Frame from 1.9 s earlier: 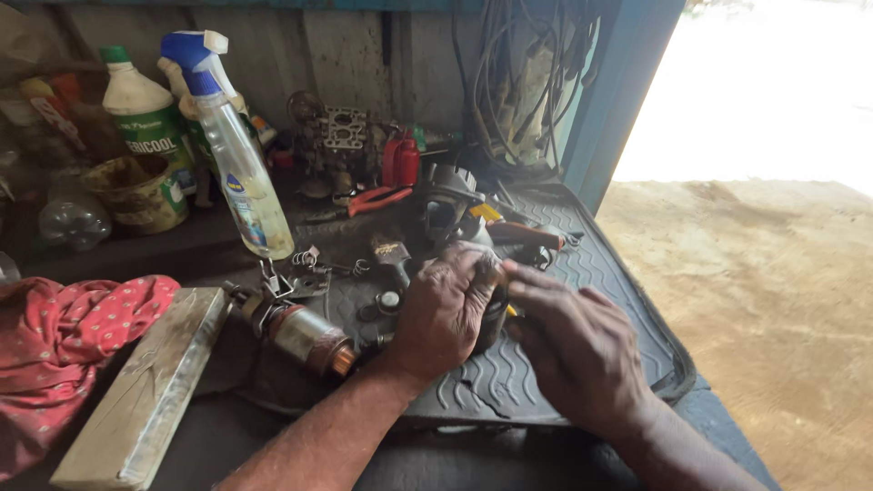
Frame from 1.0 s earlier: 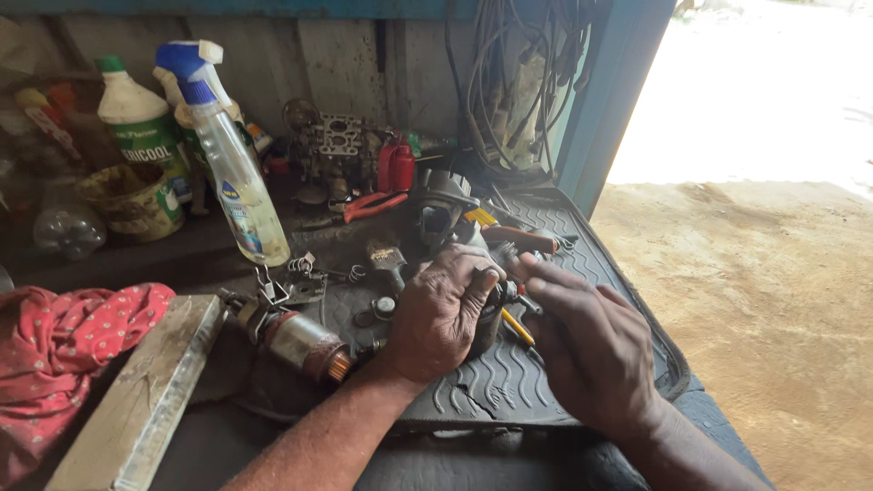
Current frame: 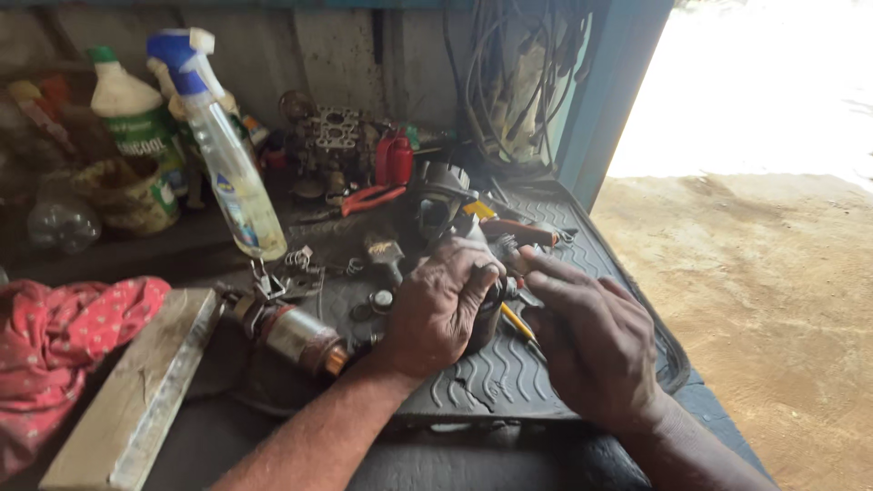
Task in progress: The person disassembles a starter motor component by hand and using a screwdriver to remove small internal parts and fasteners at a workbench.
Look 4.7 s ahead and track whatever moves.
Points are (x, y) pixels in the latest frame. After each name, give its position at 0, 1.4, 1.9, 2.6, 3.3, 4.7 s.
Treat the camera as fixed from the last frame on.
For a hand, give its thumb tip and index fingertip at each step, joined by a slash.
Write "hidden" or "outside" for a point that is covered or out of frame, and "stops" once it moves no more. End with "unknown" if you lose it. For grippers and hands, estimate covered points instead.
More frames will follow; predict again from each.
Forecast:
thin metal blade: (522, 289) (522, 272) (548, 261) (536, 308) stops
left hand: (492, 267)/(495, 267) (494, 259)/(495, 256) (496, 266)/(495, 261) (507, 290)/(514, 270) (495, 302)/(518, 260) (527, 290)/(509, 276)
right hand: (530, 310)/(534, 284) (525, 294)/(526, 267) (553, 281)/(557, 255) (577, 313)/(548, 277) (516, 309)/(521, 282) (525, 301)/(527, 278)

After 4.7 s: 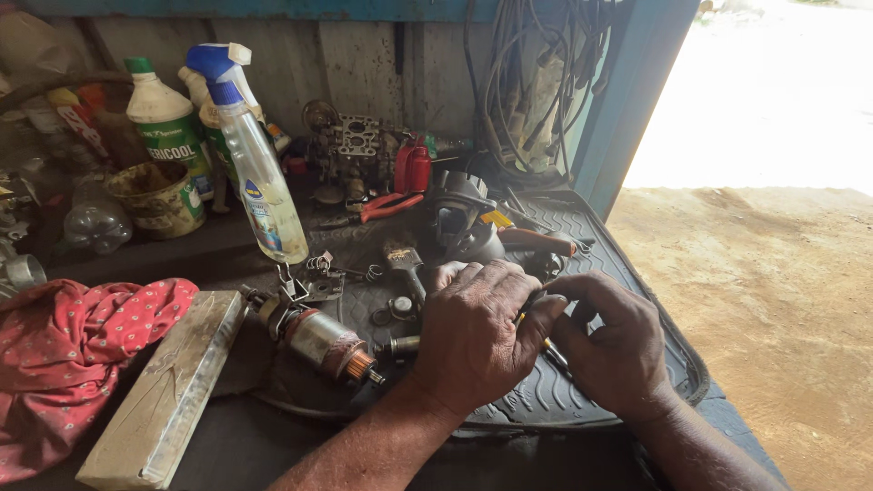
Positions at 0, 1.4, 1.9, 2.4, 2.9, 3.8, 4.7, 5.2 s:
black cylindrical starter motor housing: hidden (504, 311) (504, 314) (509, 313) (521, 330) (514, 317) hidden hidden
left hand: (558, 303)/(538, 288) (546, 281)/(533, 297) (536, 298)/(535, 296) (542, 304)/(541, 294) (539, 284)/(529, 310) (535, 302)/(537, 281) unknown
right hand: (551, 314)/(553, 290) (530, 324)/(545, 289) (535, 320)/(544, 289) (541, 317)/(548, 288) (530, 321)/(546, 289) (611, 175)/(600, 166) (548, 181)/(550, 179) (546, 179)/(549, 174)

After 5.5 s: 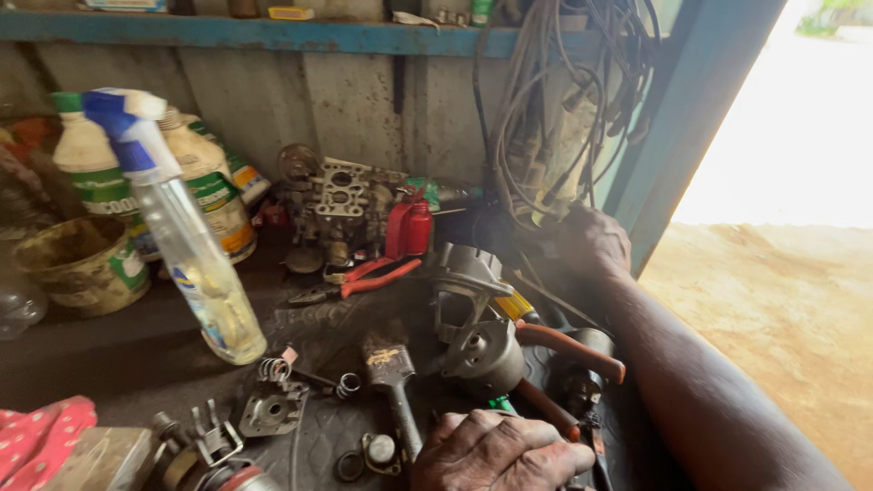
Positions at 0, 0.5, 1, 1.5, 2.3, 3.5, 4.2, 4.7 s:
small piece of sandpaper: hidden hidden (588, 378) (588, 412) (620, 432) (587, 490) outside outside
left hand: (579, 486)/(584, 455) (578, 477)/(569, 451) outside/(556, 453) outside/(561, 455) outside/(585, 454) outside/(568, 474) outside/(566, 477) (577, 490)/(565, 476)
right hand: (555, 235)/(567, 224) (566, 249)/(550, 227) (627, 398)/(613, 353) (628, 434)/(598, 384) (634, 454)/(639, 426) outside outside outside

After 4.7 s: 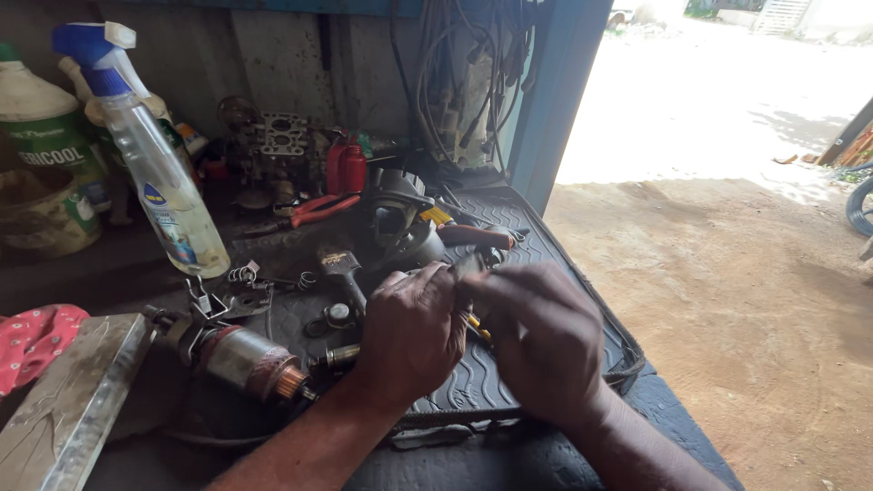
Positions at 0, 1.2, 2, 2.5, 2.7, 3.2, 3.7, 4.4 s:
right hand: (486, 294)/(477, 268) (506, 278)/(510, 264) (490, 300)/(478, 269) (487, 306)/(470, 277) (492, 296)/(480, 270) (491, 294)/(478, 271) (486, 292)/(472, 273) (503, 269)/(495, 254)

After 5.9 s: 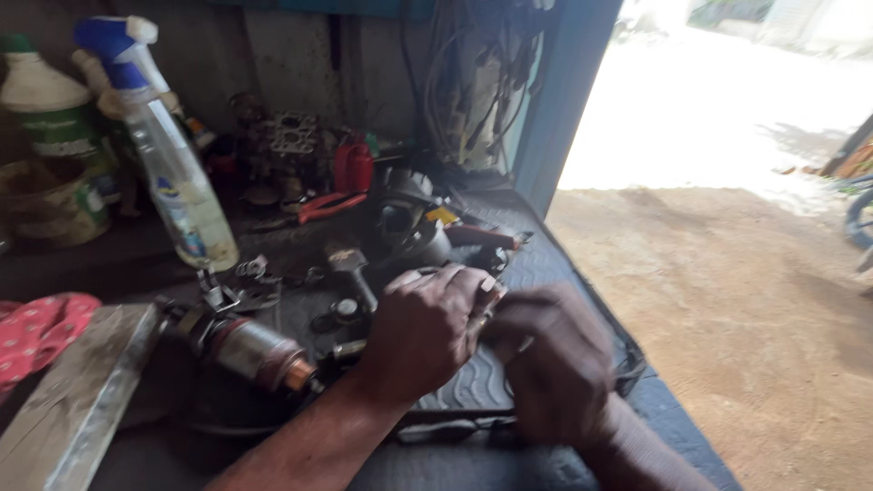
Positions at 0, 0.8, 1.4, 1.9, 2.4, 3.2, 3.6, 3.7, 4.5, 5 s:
small piece of sandpaper: hidden hidden (495, 255) (494, 256) (496, 252) (491, 259) (486, 267) (491, 265) (486, 269) (484, 271)
left hand: (490, 298)/(485, 289) (480, 287)/(474, 253) (478, 276)/(470, 267) (471, 294)/(474, 270) (474, 282)/(472, 269) (475, 273)/(466, 272) (470, 272)/(464, 251) (472, 273)/(460, 249) (465, 269)/(458, 263) (468, 272)/(461, 270)
right hand: (501, 318)/(496, 306) (534, 218)/(519, 208) (515, 253)/(496, 243) (504, 252)/(493, 249) (508, 246)/(495, 244) (505, 257)/(487, 246) (503, 264)/(486, 245) (496, 268)/(482, 242) (506, 261)/(482, 241) (503, 261)/(482, 240)

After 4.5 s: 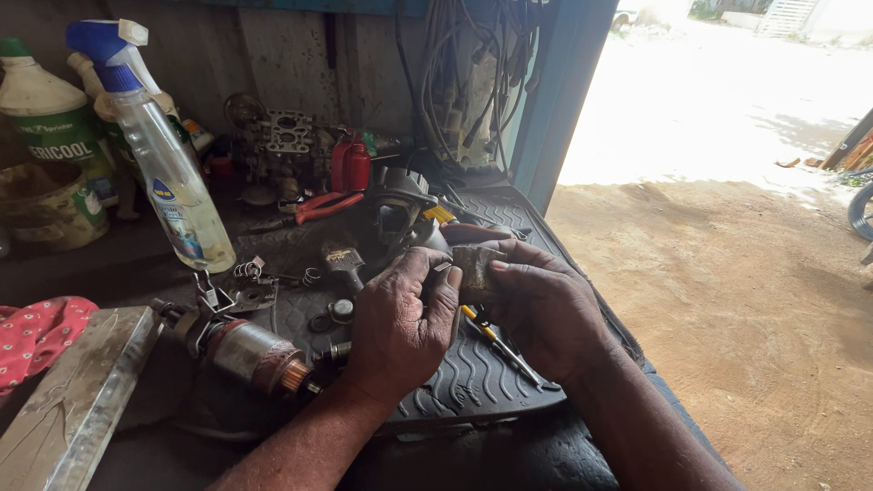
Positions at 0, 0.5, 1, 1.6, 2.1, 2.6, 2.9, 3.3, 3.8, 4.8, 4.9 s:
black cylindrical starter motor housing: (434, 293) (434, 293) (432, 294) (431, 293) (438, 303) (442, 312) hidden hidden hidden hidden hidden
small piece of sandpaper: (476, 271) (474, 273) (474, 274) (480, 276) (486, 276) (501, 259) (498, 266) (471, 280) (468, 270) (483, 275) (481, 268)
left hand: (453, 272)/(448, 266) (457, 275)/(450, 273) (455, 281)/(451, 271) (453, 276)/(449, 263) (469, 286)/(463, 267) (471, 290)/(468, 260) (466, 285)/(467, 263) (455, 297)/(460, 271) (461, 289)/(460, 277) stops
right hand: (496, 263)/(472, 243) (494, 263)/(472, 241) (492, 261)/(477, 244) (487, 270)/(472, 256) (478, 275)/(471, 256) (515, 248)/(503, 235) (511, 253)/(494, 242) (478, 274)/(473, 265) (475, 266)/(468, 255) (487, 268)/(480, 262) (483, 270)/(478, 264)

